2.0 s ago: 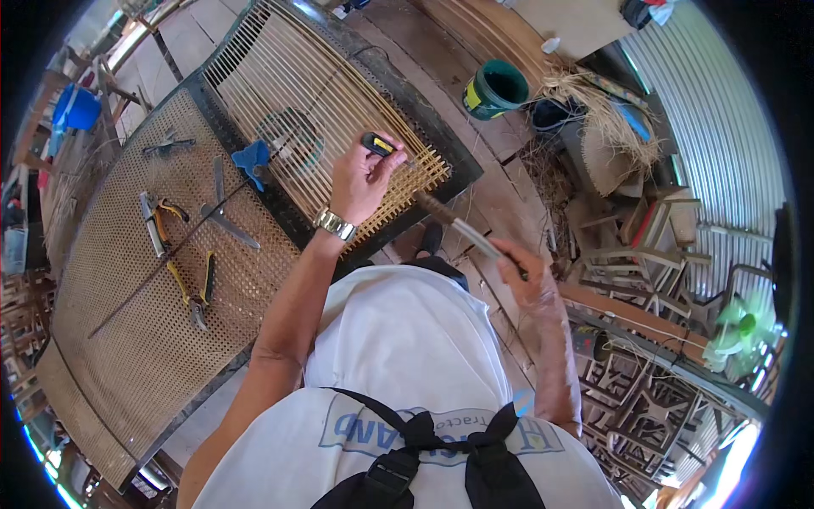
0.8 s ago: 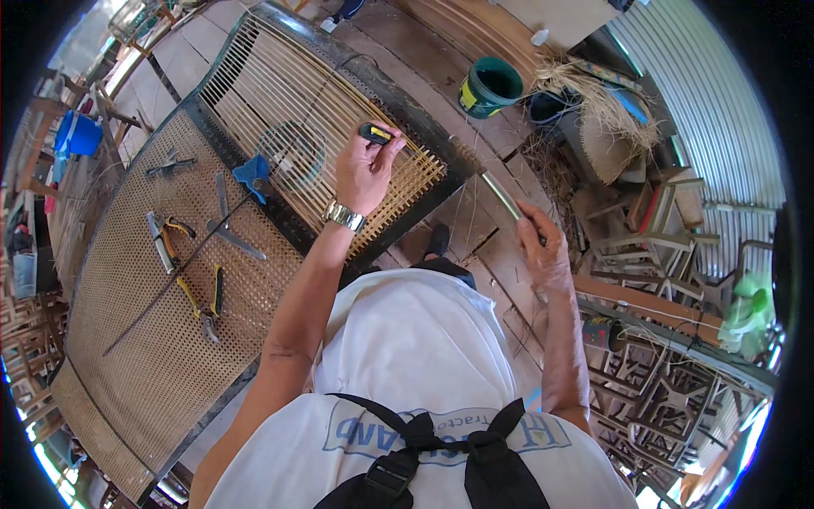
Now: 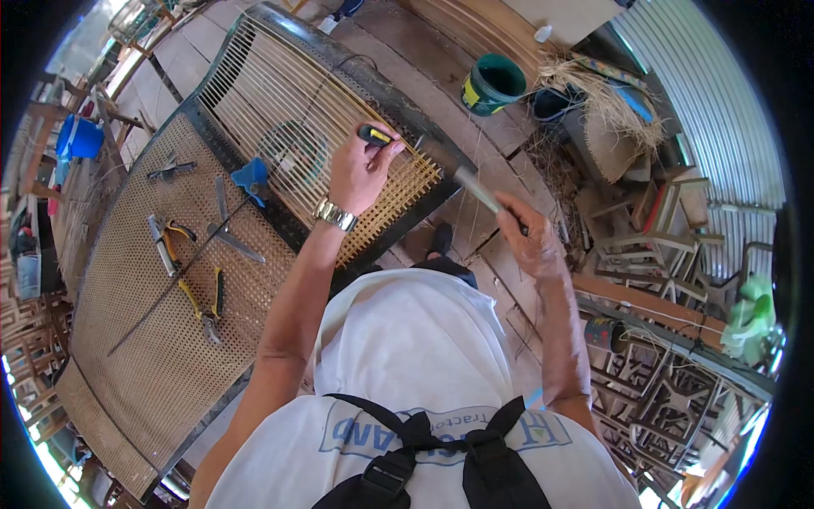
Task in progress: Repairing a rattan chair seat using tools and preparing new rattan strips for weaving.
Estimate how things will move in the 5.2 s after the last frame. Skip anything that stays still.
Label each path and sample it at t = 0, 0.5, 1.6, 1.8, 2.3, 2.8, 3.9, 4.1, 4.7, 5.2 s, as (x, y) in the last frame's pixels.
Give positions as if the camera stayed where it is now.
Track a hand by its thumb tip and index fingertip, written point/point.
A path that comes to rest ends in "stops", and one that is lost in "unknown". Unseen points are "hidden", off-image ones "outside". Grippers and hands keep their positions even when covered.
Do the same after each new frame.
black and yellow screwdriver: (380, 137) (379, 135) (394, 146) (391, 145) (401, 154) (401, 154) (405, 160) (389, 156) (377, 146) (393, 153)
metal bar tool with chrome handle: (472, 186) (469, 186) (488, 179) (499, 171) (503, 180) (508, 183) (485, 205) (500, 196) (493, 210) (490, 195)
left hand: (397, 144)/(386, 134) (399, 145)/(387, 132) (412, 157)/(401, 143) (411, 156)/(400, 144) (418, 167)/(408, 151) (418, 166)/(409, 152) (419, 171)/(410, 156) (409, 166)/(397, 152) (396, 152)/(384, 140) (412, 164)/(402, 149)
right hand: (509, 204)/(505, 187) (499, 211)/(492, 196) (513, 201)/(509, 186) (522, 205)/(516, 190) (529, 208)/(523, 193) (535, 214)/(527, 198) (520, 225)/(514, 209) (524, 231)/(518, 215) (519, 239)/(513, 224) (515, 222)/(507, 208)

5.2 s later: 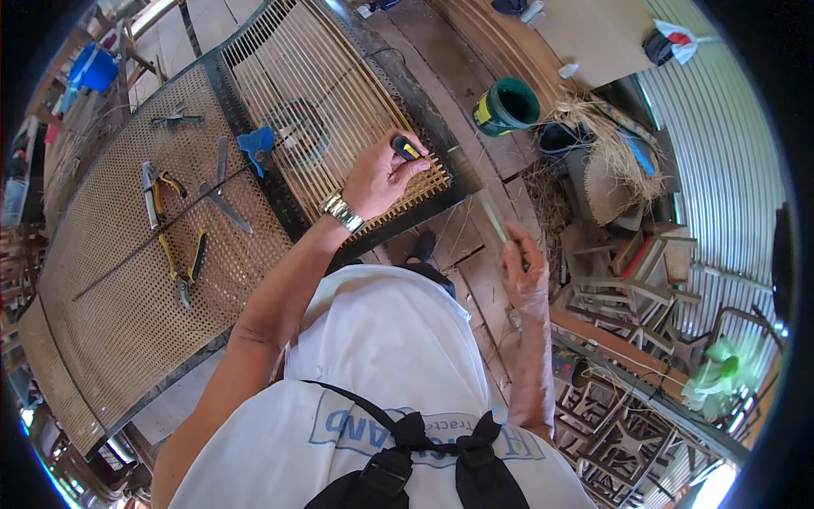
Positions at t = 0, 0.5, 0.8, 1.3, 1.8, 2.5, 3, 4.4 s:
black and yellow screwdriver: (410, 150) (398, 141) (397, 146) (391, 145) (403, 141) (392, 136) (396, 146) (414, 155)
metal bar tool with chrome handle: (491, 211) (501, 199) (489, 208) (453, 229) (500, 202) (486, 196) (452, 228) (462, 247)
left hand: (425, 165)/(419, 149) (416, 153)/(407, 138) (413, 158)/(407, 144) (410, 154)/(402, 140) (419, 151)/(411, 138) (411, 148)/(407, 132) (413, 154)/(407, 141) (430, 167)/(424, 154)
right hand: (510, 242)/(505, 227) (522, 234)/(517, 218) (503, 244)/(500, 226) (482, 258)/(478, 242) (515, 237)/(514, 222) (506, 230)/(503, 214) (480, 255)/(475, 238) (488, 272)/(482, 256)

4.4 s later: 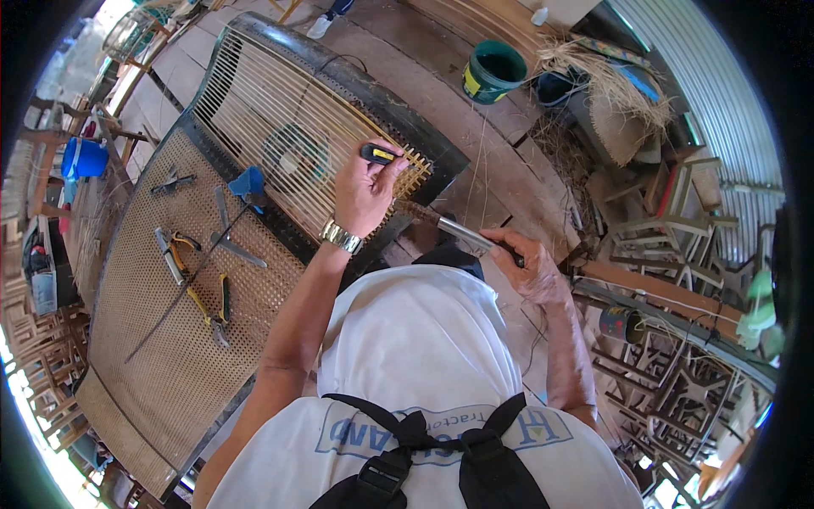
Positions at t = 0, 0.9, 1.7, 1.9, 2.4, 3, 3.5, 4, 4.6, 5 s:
black and yellow screwdriver: (383, 155) (284, 274) (299, 303) (298, 296) (306, 287) (308, 281) (309, 277) (307, 281) (314, 270) (314, 280)
metal bar tool with chrome handle: (460, 232) (438, 170) (370, 155) (379, 216) (370, 243) (371, 241) (359, 240) (374, 245) stops
left hand: (402, 161)/(392, 150) (290, 262)/(283, 265) (299, 290)/(297, 297) (299, 282)/(294, 289) (308, 271)/(302, 282) (310, 261)/(305, 273) (314, 260)/(306, 273) (310, 262)/(303, 274) (319, 253)/(311, 263) (315, 262)/(309, 272)
right hand: (493, 251)/(485, 235) (482, 174)/(466, 165) (407, 137)/(394, 137) (408, 194)/(394, 197) (394, 222)/(379, 223) (396, 221)/(372, 224) (399, 229)/(374, 236) (400, 223)/(377, 228) (406, 221)/(384, 223) (407, 223)/(384, 227)

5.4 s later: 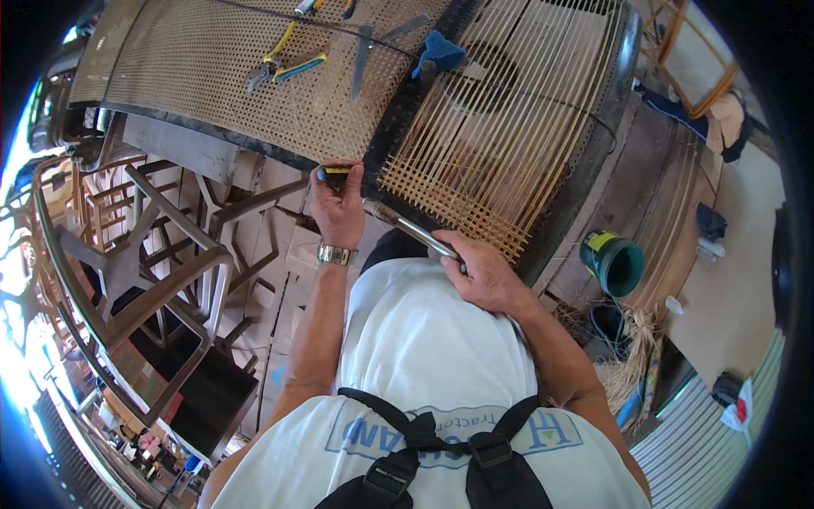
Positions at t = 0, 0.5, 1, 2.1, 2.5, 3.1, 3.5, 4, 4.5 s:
metal bar tool with chrome handle: (418, 234) (420, 234) (413, 234) (420, 237) (417, 230) (416, 242) (426, 232) (447, 204) (416, 234)
right hand: (448, 259)/(438, 235) (448, 257)/(442, 233) (441, 256)/(431, 234) (446, 261)/(442, 236) (443, 253)/(436, 228) (444, 261)/(437, 238) (450, 261)/(445, 238) (471, 236)/(468, 213) (445, 260)/(438, 241)

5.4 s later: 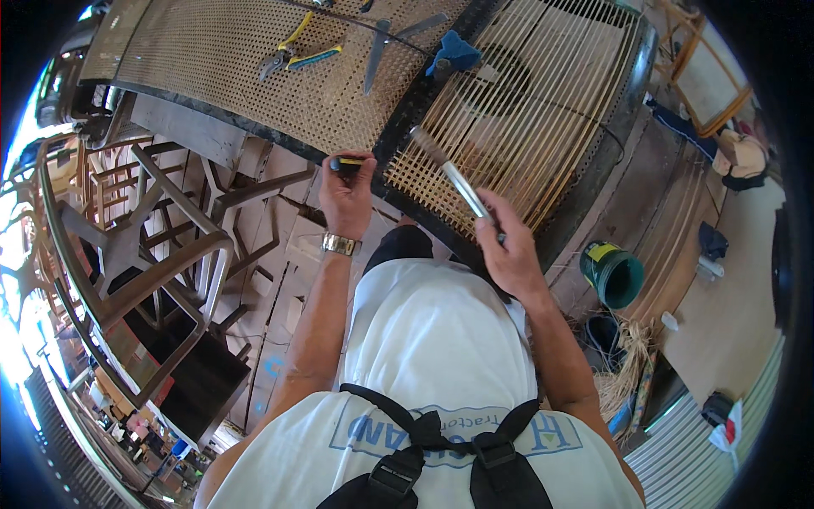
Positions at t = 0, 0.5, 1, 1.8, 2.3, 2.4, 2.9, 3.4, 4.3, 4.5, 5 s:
black and yellow screwdriver: (350, 164) (322, 209) (347, 190) (343, 184) (360, 176) (358, 175) (359, 184) (358, 171) (373, 167) (350, 179) (359, 179)
metal bar tool with chrome handle: (459, 182) (587, 164) (483, 189) (442, 222) (433, 229) (438, 216) (444, 235) (442, 217) (451, 190) (465, 178) (435, 216)
left hand: (369, 160)/(356, 156) (331, 199)/(320, 198) (365, 183)/(351, 180) (357, 173)/(344, 178) (377, 168)/(363, 171) (377, 168)/(362, 171) (378, 176)/(364, 179) (377, 167)/(364, 169) (395, 163)/(380, 164) (367, 168)/(354, 170) (376, 167)/(360, 170)
right hand: (480, 223)/(478, 197) (598, 224)/(595, 189) (515, 233)/(506, 202) (474, 234)/(455, 215) (459, 234)/(443, 217) (460, 229)/(444, 212) (482, 249)/(466, 229) (469, 225)/(456, 208) (482, 198)/(473, 177) (493, 203)/(484, 183) (457, 229)/(445, 209)

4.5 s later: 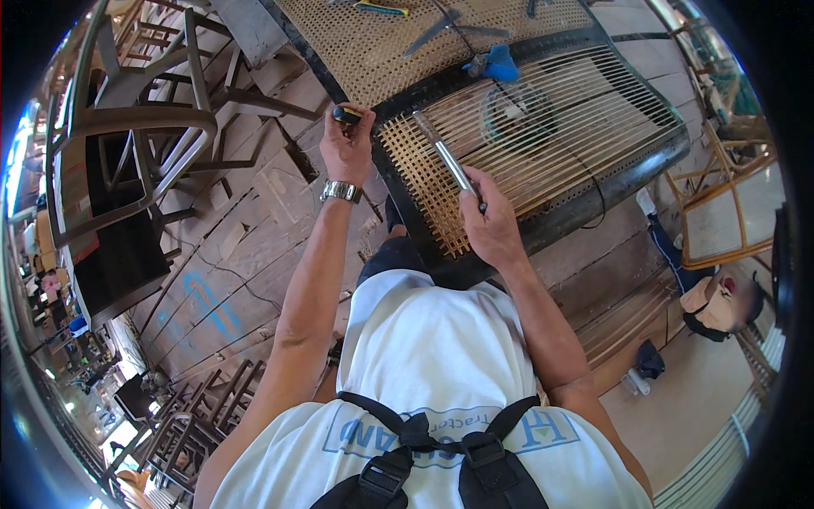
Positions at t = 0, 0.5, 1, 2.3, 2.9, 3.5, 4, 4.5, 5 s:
black and yellow screwdriver: (350, 116) (358, 120) (363, 109) (376, 108) (365, 116) (369, 120) (347, 134) (360, 120) (363, 125)
metal bar tool with chrome handle: (449, 160) (405, 178) (437, 168) (419, 173) (478, 164) (446, 178) (435, 192) (417, 197) (434, 165)
left hand: (370, 115)/(357, 111) (377, 117)/(363, 113) (381, 109)/(367, 106) (395, 112)/(384, 108) (385, 118)/(370, 115) (389, 123)/(373, 121) (369, 133)/(354, 130) (381, 122)/(364, 120) (387, 127)/(371, 124)
right hand: (463, 192)/(463, 175) (419, 199)/(418, 177) (451, 194)/(453, 176) (436, 194)/(433, 180) (494, 195)/(490, 177) (465, 205)/(461, 192) (460, 218)/(457, 200) (439, 216)/(435, 197) (453, 188)/(451, 174)

